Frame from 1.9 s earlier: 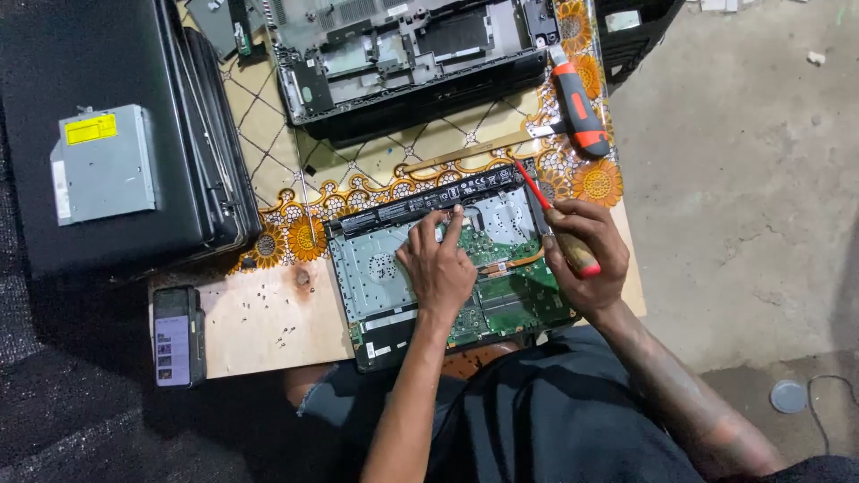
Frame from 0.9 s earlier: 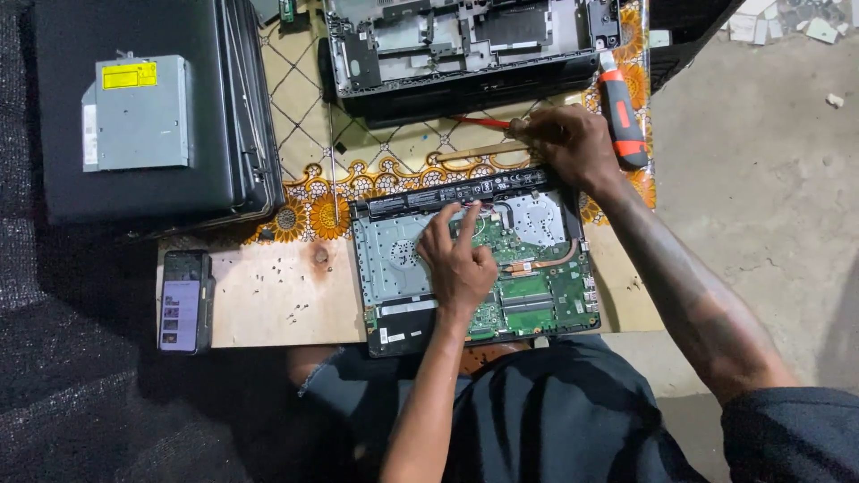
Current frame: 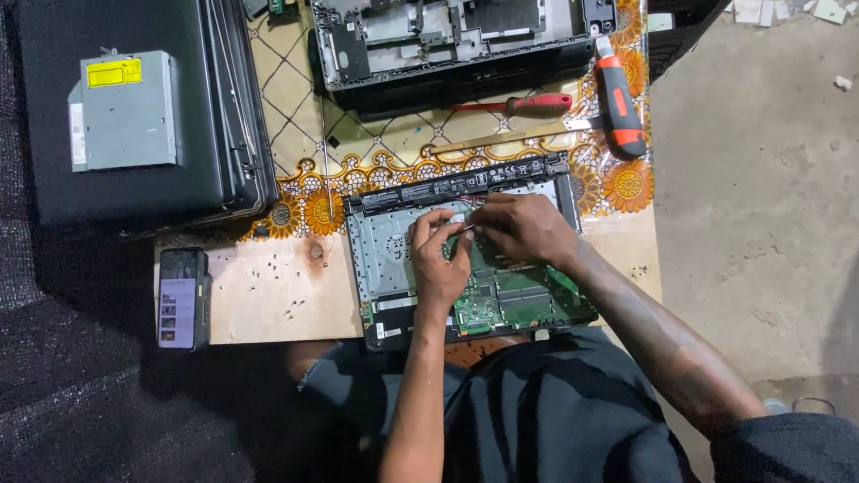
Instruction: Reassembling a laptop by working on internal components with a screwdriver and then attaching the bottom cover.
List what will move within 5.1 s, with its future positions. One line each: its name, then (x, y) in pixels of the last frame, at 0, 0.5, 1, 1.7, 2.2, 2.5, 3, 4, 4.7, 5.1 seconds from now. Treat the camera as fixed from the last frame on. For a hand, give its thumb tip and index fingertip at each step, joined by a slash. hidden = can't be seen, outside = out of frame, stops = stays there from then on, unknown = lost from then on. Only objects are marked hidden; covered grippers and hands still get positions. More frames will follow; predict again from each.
left hand: (464, 232)/(466, 229) (464, 232)/(464, 229) (455, 228)/(452, 216) (459, 228)/(448, 207) stops

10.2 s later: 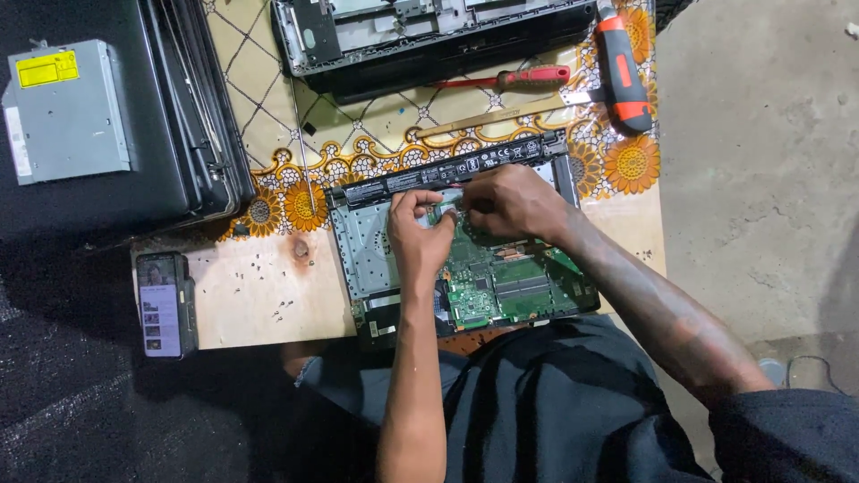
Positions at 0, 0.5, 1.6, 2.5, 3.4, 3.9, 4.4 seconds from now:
left hand: (449, 218)/(439, 208) (451, 219)/(439, 206) (449, 217)/(443, 208) (449, 218)/(442, 210) (432, 221)/(432, 210) (421, 227)/(425, 220) (431, 229)/(437, 225)
right hand: (471, 216)/(474, 215) (469, 216)/(472, 215) (467, 214)/(468, 210) (470, 217)/(468, 211) (549, 211)/(548, 202) (636, 228)/(640, 211) (637, 229)/(635, 219)

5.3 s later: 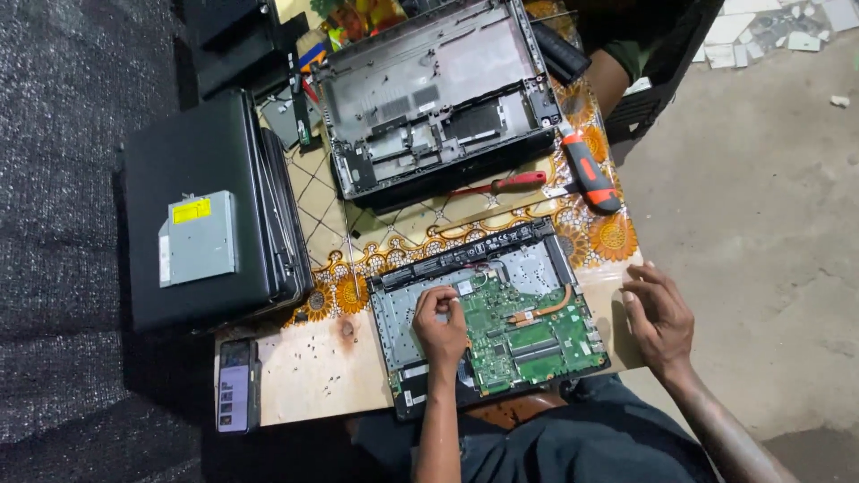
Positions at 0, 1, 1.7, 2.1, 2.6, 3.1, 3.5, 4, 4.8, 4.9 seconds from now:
dark gray laptop bottom cover: (432, 99) (429, 92) (406, 59) (534, 261) (586, 347) (549, 240) (541, 348) (476, 334) (476, 323) (479, 328)
left hand: (451, 303)/(457, 298) (380, 174)/(391, 175) (223, 186)/(210, 176) (247, 349)/(243, 314) (429, 345)/(430, 325) (476, 381)/(464, 369) (420, 398)/(414, 372) (397, 414)/(397, 420) (519, 434)/(516, 457) (532, 426)/(526, 449)
right hand: (629, 293)/(624, 287) (633, 291)/(627, 285) (650, 289)/(655, 272) (759, 330)/(706, 248) (750, 362)/(714, 318) (676, 326)/(685, 295) (676, 312)/(668, 278) (614, 327)/(609, 289) (597, 293)/(598, 266) (591, 295)/(593, 270)

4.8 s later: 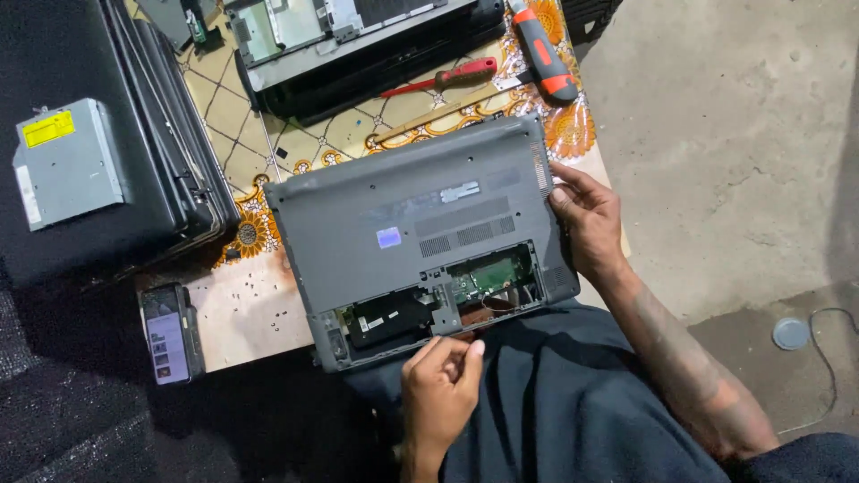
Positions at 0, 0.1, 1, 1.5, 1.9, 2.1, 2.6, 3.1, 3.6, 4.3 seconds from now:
left hand: (475, 343)/(473, 366) (489, 334)/(483, 357) (482, 300)/(482, 298) (482, 297)/(481, 295) (483, 297)/(484, 292) (484, 298)/(487, 294) (485, 299)/(486, 293) (485, 305)/(485, 298) (484, 300)/(484, 293) (484, 297)/(486, 288)
right hand: (551, 193)/(553, 165) (546, 196)/(547, 170) (541, 204)/(543, 173) stops

